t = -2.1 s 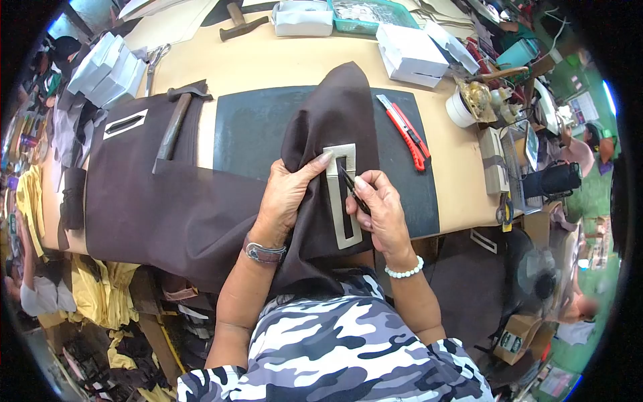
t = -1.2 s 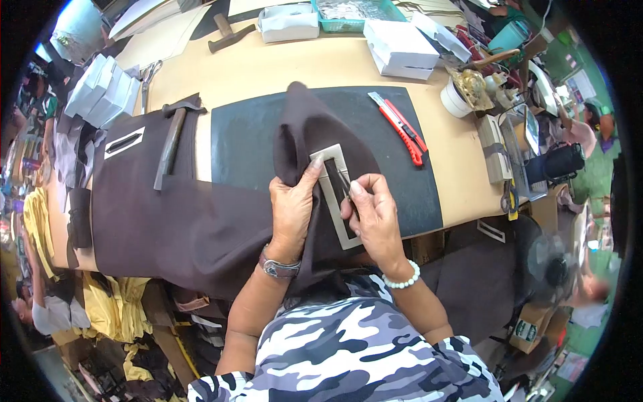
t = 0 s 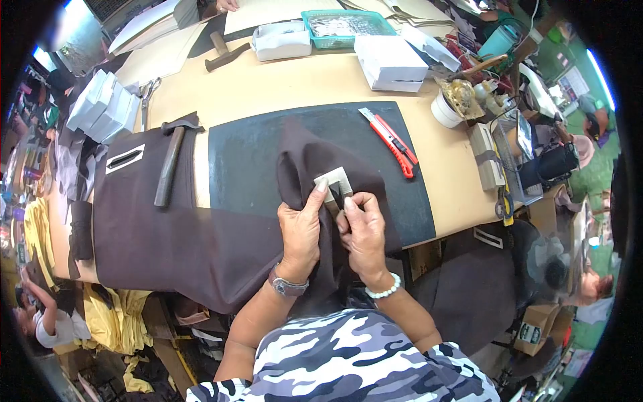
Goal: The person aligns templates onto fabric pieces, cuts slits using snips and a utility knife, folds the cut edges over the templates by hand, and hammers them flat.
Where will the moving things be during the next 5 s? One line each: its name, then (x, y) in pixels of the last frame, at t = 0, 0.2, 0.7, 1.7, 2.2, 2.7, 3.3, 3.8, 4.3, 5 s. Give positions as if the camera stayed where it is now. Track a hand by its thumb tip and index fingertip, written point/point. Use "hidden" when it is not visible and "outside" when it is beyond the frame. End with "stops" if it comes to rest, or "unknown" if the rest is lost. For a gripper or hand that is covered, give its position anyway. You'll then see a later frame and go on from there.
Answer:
dark brown fabric panel with slot templates: (269, 229) (265, 232) (267, 239) (277, 234) (276, 256) (283, 260) (286, 261) (285, 261) (283, 262) (161, 222)
black thread snips: (343, 201) (400, 199) (402, 202) (406, 209) (406, 209) (406, 209) (406, 209) (406, 209) (406, 209) (402, 203)
left hand: (320, 184)/(323, 181) (316, 182)/(321, 179) (324, 195)/(328, 189) (286, 186)/(287, 175) (255, 207)/(250, 197) (264, 212)/(261, 203) (263, 210)/(259, 200) (264, 210)/(259, 203) (257, 210)/(239, 192) (87, 124)/(83, 112)
right hand: (347, 199)/(349, 202) (391, 196)/(399, 188) (345, 202)/(342, 194) (347, 210)/(351, 182) (339, 216)/(342, 191) (343, 212)/(347, 188) (342, 214)/(347, 189) (345, 213)/(351, 187) (347, 213)/(355, 185) (397, 204)/(412, 188)

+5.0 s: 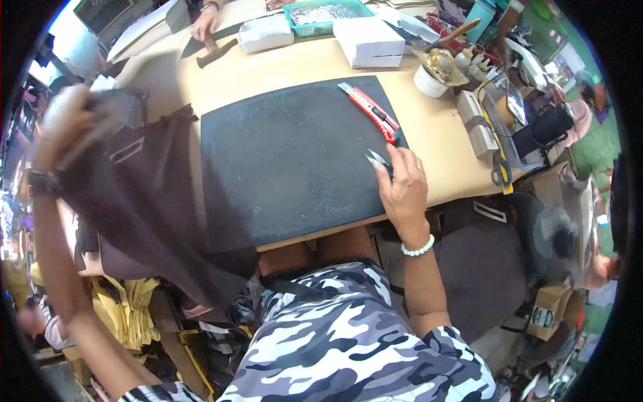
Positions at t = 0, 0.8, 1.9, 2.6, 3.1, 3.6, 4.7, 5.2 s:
dark brown fabric panel with slot templates: (156, 196) (233, 170) (219, 178) (211, 174) (211, 181) (217, 181) stops
black thread snips: (384, 165) (383, 156) (297, 170) (301, 171) (298, 171) (299, 180) (375, 162) (379, 163)
left hand: (92, 111)/(88, 103) (298, 148)/(303, 140) (269, 153)/(273, 149) (271, 151)/(277, 149) (272, 156)/(278, 153) (268, 151)/(274, 149) (270, 149)/(274, 144) (282, 156)/(287, 149)
right hand: (377, 165)/(391, 147) (376, 152)/(377, 136) (304, 165)/(302, 165) (307, 166)/(306, 165) (301, 167)/(306, 163) (309, 178)/(306, 175) (365, 167)/(372, 154) (303, 161)/(296, 151)

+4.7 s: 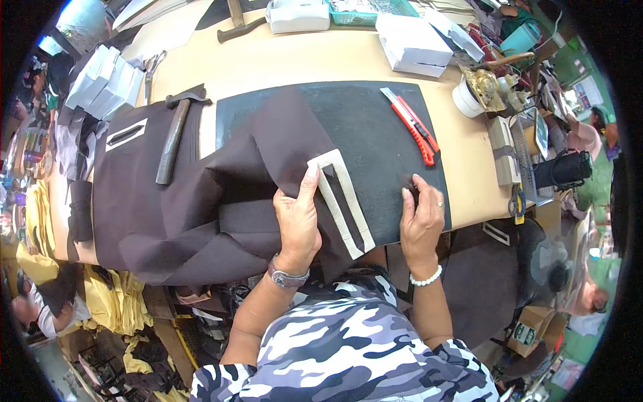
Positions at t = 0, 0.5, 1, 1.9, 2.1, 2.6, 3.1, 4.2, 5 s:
dark brown fabric panel with slot templates: (246, 199) (249, 205) (246, 209) (234, 213) (238, 213) (252, 217) (258, 212) (258, 217) (247, 217)
left hand: (312, 166)/(314, 158) (328, 179)/(333, 169) (306, 168)/(310, 158) (263, 187)/(259, 172) (265, 194)/(263, 179) (323, 220)/(330, 203) (315, 213)/(318, 204) (296, 215)/(297, 208) (280, 215)/(273, 201)
right hand: (405, 192)/(413, 179) (351, 189)/(347, 178) (351, 172)/(351, 157) (315, 211)/(319, 172) (341, 225)/(342, 190) (355, 220)/(345, 194) (367, 218)/(357, 201) unknown

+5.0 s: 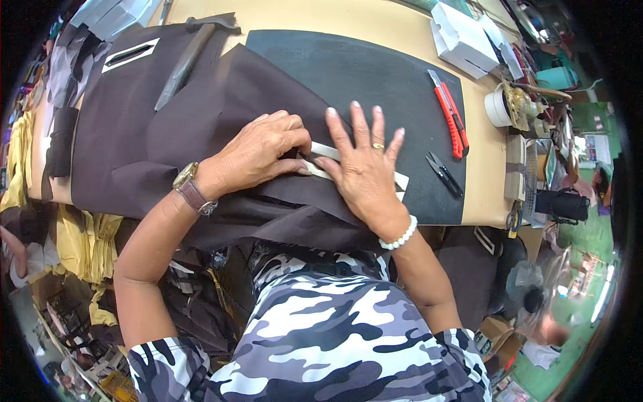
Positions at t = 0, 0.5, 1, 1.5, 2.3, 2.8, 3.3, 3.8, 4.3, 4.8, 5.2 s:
dark brown fabric panel with slot templates: (256, 166) (255, 163) (257, 155) (257, 154) outside (300, 141) (302, 138) (307, 138) (307, 138) (300, 140) (294, 143)
left hand: (305, 170)/(300, 152) (301, 170)/(293, 144) (295, 195)/(308, 166) (268, 224)/(287, 202) unknown
right hand: (321, 161)/(329, 115) (312, 161)/(312, 113) (318, 134)/(313, 64) (291, 26)/(298, 22) unknown

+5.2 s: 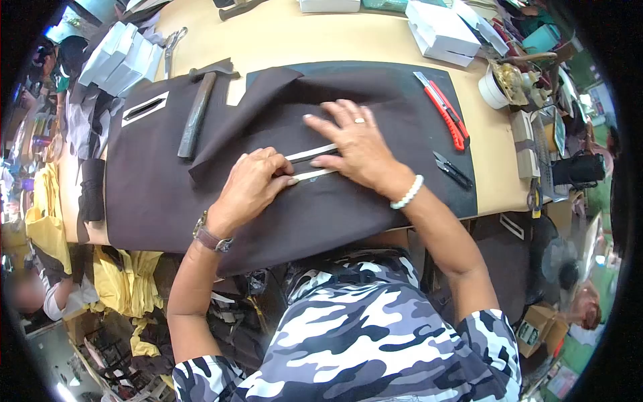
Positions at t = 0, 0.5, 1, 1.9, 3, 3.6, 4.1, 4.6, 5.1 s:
dark brown fabric panel with slot templates: (304, 168) (309, 169) (305, 170) (296, 164) (158, 339) (148, 187) (157, 163) (162, 163) (165, 162)
left hand: (291, 180)/(284, 173) (271, 186)/(262, 173) (263, 191)/(250, 173) (206, 165)/(206, 157) (98, 321)/(93, 315) (97, 136)/(77, 142) (121, 110)/(92, 122) (136, 106)/(117, 113) (155, 95)/(134, 101)
right hand: (316, 161)/(310, 119) (291, 171)/(282, 132) (277, 174)/(258, 145) (285, 145)/(280, 112) (162, 378)/(147, 357) (189, 90)/(200, 70) (206, 83)/(215, 60) (205, 75)/(212, 55) (211, 69)/(214, 52)

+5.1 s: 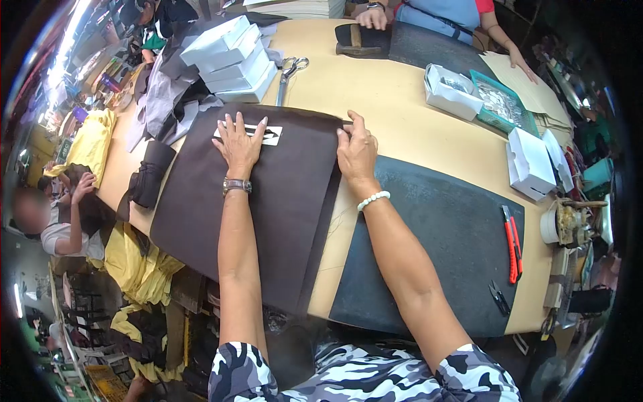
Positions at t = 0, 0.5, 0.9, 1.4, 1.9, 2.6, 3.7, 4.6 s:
hammer with dark gray handle: hidden (349, 126) (371, 130) (302, 160) (302, 172) stops
second dark brown fabric panel with slot templates: (511, 391) (511, 391) (511, 391) (511, 391) (511, 391) (511, 391) (541, 393) (433, 288)
left hand: (266, 123)/(237, 113) (269, 124)/(240, 117) (274, 121)/(244, 115) (275, 124)/(248, 117) (275, 120)/(247, 113) (404, 200)/(407, 160) (464, 342)/(477, 313) (455, 267)/(452, 237)
right hand: (341, 132)/(349, 114) (360, 133)/(360, 110) (419, 99)/(425, 82) (338, 137)/(339, 117) (341, 297)/(340, 275) (503, 335)/(516, 336) (519, 376)/(513, 377) (476, 346)/(478, 328)

